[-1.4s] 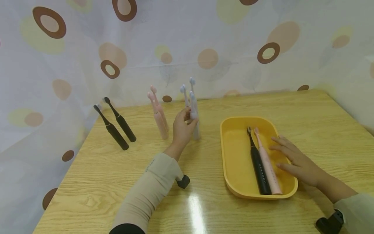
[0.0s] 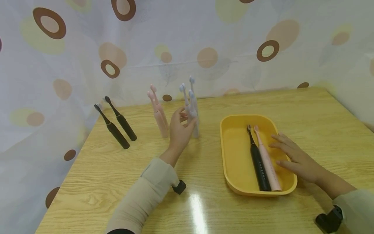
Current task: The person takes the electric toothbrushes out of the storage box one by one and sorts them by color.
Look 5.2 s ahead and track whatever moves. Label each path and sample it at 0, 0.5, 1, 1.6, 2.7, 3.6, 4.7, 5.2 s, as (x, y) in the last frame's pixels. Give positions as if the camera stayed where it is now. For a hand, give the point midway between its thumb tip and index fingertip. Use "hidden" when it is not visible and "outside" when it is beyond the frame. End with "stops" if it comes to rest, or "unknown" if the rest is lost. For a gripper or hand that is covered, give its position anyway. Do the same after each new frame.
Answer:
black electric toothbrush: (258, 160) (258, 160) (258, 160) (258, 160) (258, 160) (256, 161) (247, 159) (250, 151)
left hand: (195, 113) (202, 123) (230, 136) (253, 146) (260, 152) (262, 157) (257, 151) (254, 143)

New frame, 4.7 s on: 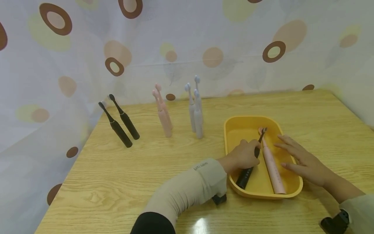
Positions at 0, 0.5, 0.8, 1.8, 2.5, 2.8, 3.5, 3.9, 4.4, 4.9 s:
black electric toothbrush: (251, 161) (254, 152) (256, 150) (243, 133) (207, 130) (190, 130) (158, 127) (145, 128) (134, 129) (132, 131)
left hand: (261, 153) (259, 144) (261, 142) (247, 127) (212, 125) (195, 127) (165, 125) (151, 127) (141, 128) (139, 130)

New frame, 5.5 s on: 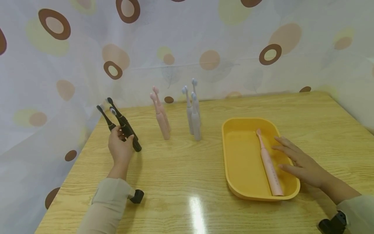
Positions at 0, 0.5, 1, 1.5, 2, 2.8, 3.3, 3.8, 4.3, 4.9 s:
left hand: (134, 130) (133, 129) (133, 129) (133, 129) (135, 129) (167, 130) (191, 133) (217, 138) (237, 145) (252, 149)

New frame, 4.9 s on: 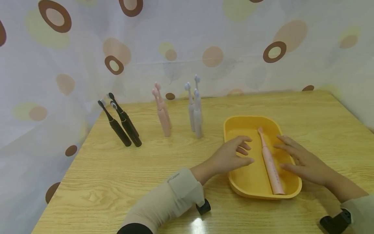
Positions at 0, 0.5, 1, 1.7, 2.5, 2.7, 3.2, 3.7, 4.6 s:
pink electric toothbrush: (269, 162) (269, 162) (269, 162) (270, 163) (264, 163) (263, 161) (263, 152) (263, 145) (255, 130)
left hand: (255, 148) (260, 149) (264, 149) (272, 160) (268, 157) (269, 155) (269, 147) (268, 139) (255, 120)

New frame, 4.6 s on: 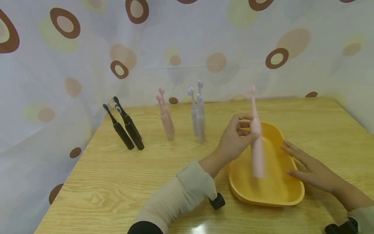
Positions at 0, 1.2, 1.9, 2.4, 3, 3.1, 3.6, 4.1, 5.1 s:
pink electric toothbrush: (257, 135) (210, 130) (183, 132) (171, 128) (166, 128) (166, 127) (161, 127) stops
left hand: (257, 125) (213, 124) (186, 126) (175, 124) (171, 124) (170, 124) (166, 124) stops

